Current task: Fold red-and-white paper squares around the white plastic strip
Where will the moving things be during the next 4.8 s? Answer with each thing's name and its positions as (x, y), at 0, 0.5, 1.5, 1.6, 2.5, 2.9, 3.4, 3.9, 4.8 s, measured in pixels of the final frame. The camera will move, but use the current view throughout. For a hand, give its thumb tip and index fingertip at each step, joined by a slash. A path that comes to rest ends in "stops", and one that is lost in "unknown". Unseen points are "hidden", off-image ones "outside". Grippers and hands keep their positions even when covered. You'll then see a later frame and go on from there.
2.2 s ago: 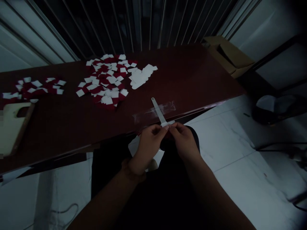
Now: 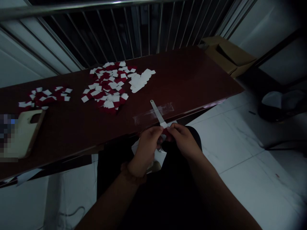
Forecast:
red-and-white paper piece: (166, 130) (164, 130) (165, 130) (165, 130) (166, 129) (166, 130) (117, 111) hidden hidden
left hand: (163, 127)/(165, 131) (161, 134)/(166, 124) (158, 139)/(161, 141) (158, 138)/(161, 141) (166, 130)/(166, 139) (168, 133)/(167, 140) (117, 117)/(115, 130) (106, 125)/(104, 133) (91, 119)/(94, 129)
right hand: (166, 127)/(171, 136) (165, 127)/(162, 135) (165, 121)/(162, 132) (168, 122)/(163, 133) (168, 127)/(169, 135) (169, 129)/(172, 137) (166, 144)/(166, 150) (162, 145)/(162, 149) (158, 148)/(159, 151)

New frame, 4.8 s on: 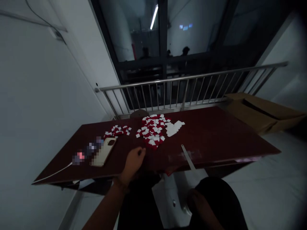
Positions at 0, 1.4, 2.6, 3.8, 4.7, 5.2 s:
red-and-white paper piece: hidden hidden (200, 182) (200, 178) (198, 171) (197, 171)
left hand: (144, 147)/(143, 154) (134, 134)/(134, 131) (203, 185)/(201, 183) (201, 178)/(201, 184) (198, 163)/(202, 168) (196, 176)/(205, 186)
right hand: (189, 190)/(189, 194) (194, 200)/(193, 204) (201, 179)/(202, 185) (201, 176)/(203, 182) (198, 178)/(196, 182) (201, 181)/(198, 184)

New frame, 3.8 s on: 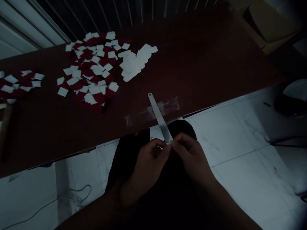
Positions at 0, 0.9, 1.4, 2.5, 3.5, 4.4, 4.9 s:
red-and-white paper piece: (169, 144) (168, 137) (166, 136) (164, 127) (162, 135) (162, 135) hidden
left hand: (170, 145)/(170, 151) (168, 128)/(174, 131) (164, 144)/(175, 149) (113, 76)/(120, 79) (157, 119)/(162, 114) (157, 119)/(160, 115) (158, 119)/(158, 116)
right hand: (171, 143)/(173, 149) (168, 136)/(165, 139) (171, 137)/(168, 139) (167, 138)/(164, 139) (161, 129)/(158, 136) (161, 131)/(158, 137) (161, 127)/(158, 136)

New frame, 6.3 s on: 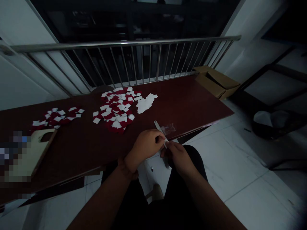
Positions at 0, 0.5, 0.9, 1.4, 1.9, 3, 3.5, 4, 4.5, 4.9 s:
left hand: (160, 138)/(166, 141) (160, 138)/(166, 141) (160, 138)/(166, 141) (160, 138)/(166, 142) (161, 139)/(166, 143) (169, 144)/(169, 145) (169, 144)/(169, 143) (170, 145)/(170, 148) (170, 148)/(171, 152) (172, 147)/(172, 149)
right hand: (165, 141)/(164, 151) (165, 141)/(165, 151) (166, 140)/(164, 149) (166, 140)/(163, 149) (165, 141)/(163, 148) (173, 139)/(168, 142) (173, 140)/(168, 142) (174, 141)/(168, 140) (173, 141)/(169, 144) (175, 142)/(169, 143)

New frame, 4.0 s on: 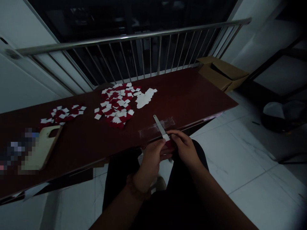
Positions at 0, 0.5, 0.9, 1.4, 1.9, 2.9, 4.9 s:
red-and-white paper piece: (168, 141) (169, 143) (169, 142) (168, 141) (168, 141) (169, 142) (109, 131)
left hand: (168, 138)/(168, 141) (168, 141)/(170, 145) (170, 140)/(171, 142) (166, 138)/(165, 140) (164, 137)/(165, 139) (166, 139)/(168, 142) (110, 134)/(114, 134)

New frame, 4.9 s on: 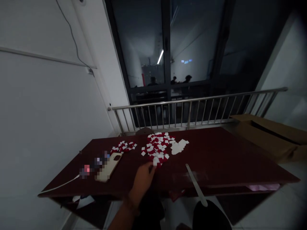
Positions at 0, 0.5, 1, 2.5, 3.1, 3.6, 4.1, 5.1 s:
red-and-white paper piece: (155, 164) (152, 158) (152, 158) hidden hidden hidden hidden hidden
red-and-white paper piece: hidden hidden hidden hidden hidden (176, 192) (210, 210) (208, 196)
left hand: (156, 166)/(157, 167) (153, 159)/(153, 161) (151, 157)/(152, 160) (137, 167)/(139, 166) (135, 147)/(134, 148) (174, 190)/(174, 188) (211, 208)/(211, 213) (202, 182)/(208, 191)

